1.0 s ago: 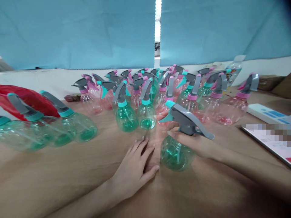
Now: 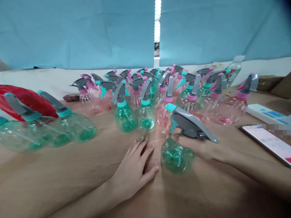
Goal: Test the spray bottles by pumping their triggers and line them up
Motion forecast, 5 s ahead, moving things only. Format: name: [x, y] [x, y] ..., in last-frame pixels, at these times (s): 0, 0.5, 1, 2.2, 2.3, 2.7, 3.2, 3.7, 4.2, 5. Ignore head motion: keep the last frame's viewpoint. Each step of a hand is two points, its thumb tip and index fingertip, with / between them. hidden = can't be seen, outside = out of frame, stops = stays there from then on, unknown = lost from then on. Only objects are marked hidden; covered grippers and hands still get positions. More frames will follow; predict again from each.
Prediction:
green spray bottle with gray and teal trigger: [179, 144] [178, 144] [178, 143] [177, 143] [177, 143] [178, 143] [179, 145] [178, 144] [177, 145] [170, 147]
right hand: [176, 137]/[177, 136] [171, 135]/[156, 118] [171, 135]/[157, 116] [171, 134]/[159, 125] [171, 135]/[158, 123] [172, 136]/[161, 127] [174, 136]/[180, 137] [169, 135]/[156, 120] [165, 133]/[159, 119] [167, 153]/[167, 134]

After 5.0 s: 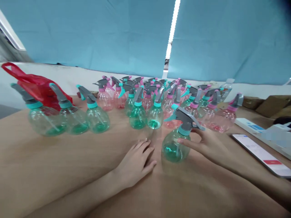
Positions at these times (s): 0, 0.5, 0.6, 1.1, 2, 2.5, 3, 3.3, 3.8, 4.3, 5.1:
green spray bottle with gray and teal trigger: [177, 139] [124, 127] [120, 124] [119, 117] [118, 113] stops
green spray bottle with gray and teal trigger: [138, 112] [138, 112] [138, 112] [138, 112] [137, 115] [139, 121] [163, 146] [187, 146] [185, 137] stops
left hand: [155, 162]/[154, 148] [109, 157]/[111, 147] [105, 157]/[108, 148] [106, 159]/[109, 150] [112, 159]/[116, 150] [127, 154]/[127, 141] [169, 167]/[160, 135] [191, 171]/[181, 133] [166, 159]/[164, 140] [163, 157]/[162, 141] [163, 157]/[163, 142]
right hand: [177, 139]/[177, 128] [115, 129]/[121, 115] [110, 124]/[117, 111] [109, 113]/[117, 99] [132, 113]/[143, 104] [134, 123]/[140, 113] [173, 153]/[166, 136] [183, 140]/[180, 128] [176, 125]/[174, 121] [180, 125]/[185, 125] [179, 126]/[183, 129]

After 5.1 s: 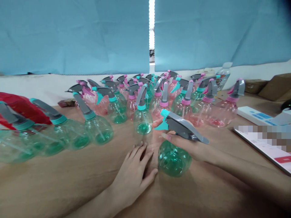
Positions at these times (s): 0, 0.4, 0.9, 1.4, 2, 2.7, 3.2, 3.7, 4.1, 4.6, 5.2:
right hand: [165, 137]/[169, 142] [164, 137]/[156, 129] [164, 137]/[155, 127] [168, 139]/[158, 131] [172, 139]/[170, 141] [170, 138]/[156, 125] [168, 138]/[156, 127] [168, 138]/[160, 133] [167, 138]/[155, 129] [169, 138]/[155, 126] [173, 139]/[177, 144]

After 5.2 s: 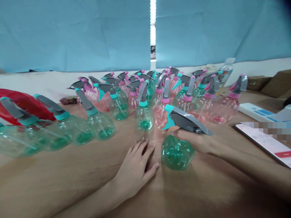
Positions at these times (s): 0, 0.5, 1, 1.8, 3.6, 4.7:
right hand: [174, 133]/[178, 138] [173, 134]/[167, 131] [170, 132]/[159, 123] [171, 133]/[164, 128] [175, 132]/[167, 129] unknown

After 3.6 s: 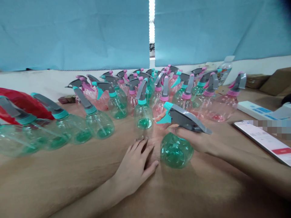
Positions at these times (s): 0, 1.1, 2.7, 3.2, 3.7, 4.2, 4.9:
green spray bottle with gray and teal trigger: [177, 142] hidden hidden [178, 142] [178, 142] [177, 142] [128, 129]
left hand: [156, 163]/[154, 145] [156, 162]/[154, 144] [156, 162]/[154, 144] [155, 161]/[154, 144] [155, 160]/[154, 144] [156, 160]/[155, 143] [121, 165]/[123, 150]

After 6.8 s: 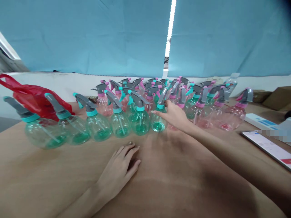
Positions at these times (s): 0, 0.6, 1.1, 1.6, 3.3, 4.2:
green spray bottle with gray and teal trigger: [159, 115] [169, 130] [200, 151] [203, 146] hidden [205, 138]
left hand: [138, 159]/[139, 149] [158, 160]/[153, 142] [195, 174]/[185, 145] [197, 173]/[186, 143] [177, 160]/[175, 145] [178, 160]/[174, 145]
right hand: [154, 111]/[163, 106] [167, 132]/[169, 123] [203, 155]/[190, 131] [196, 133]/[193, 125] unknown

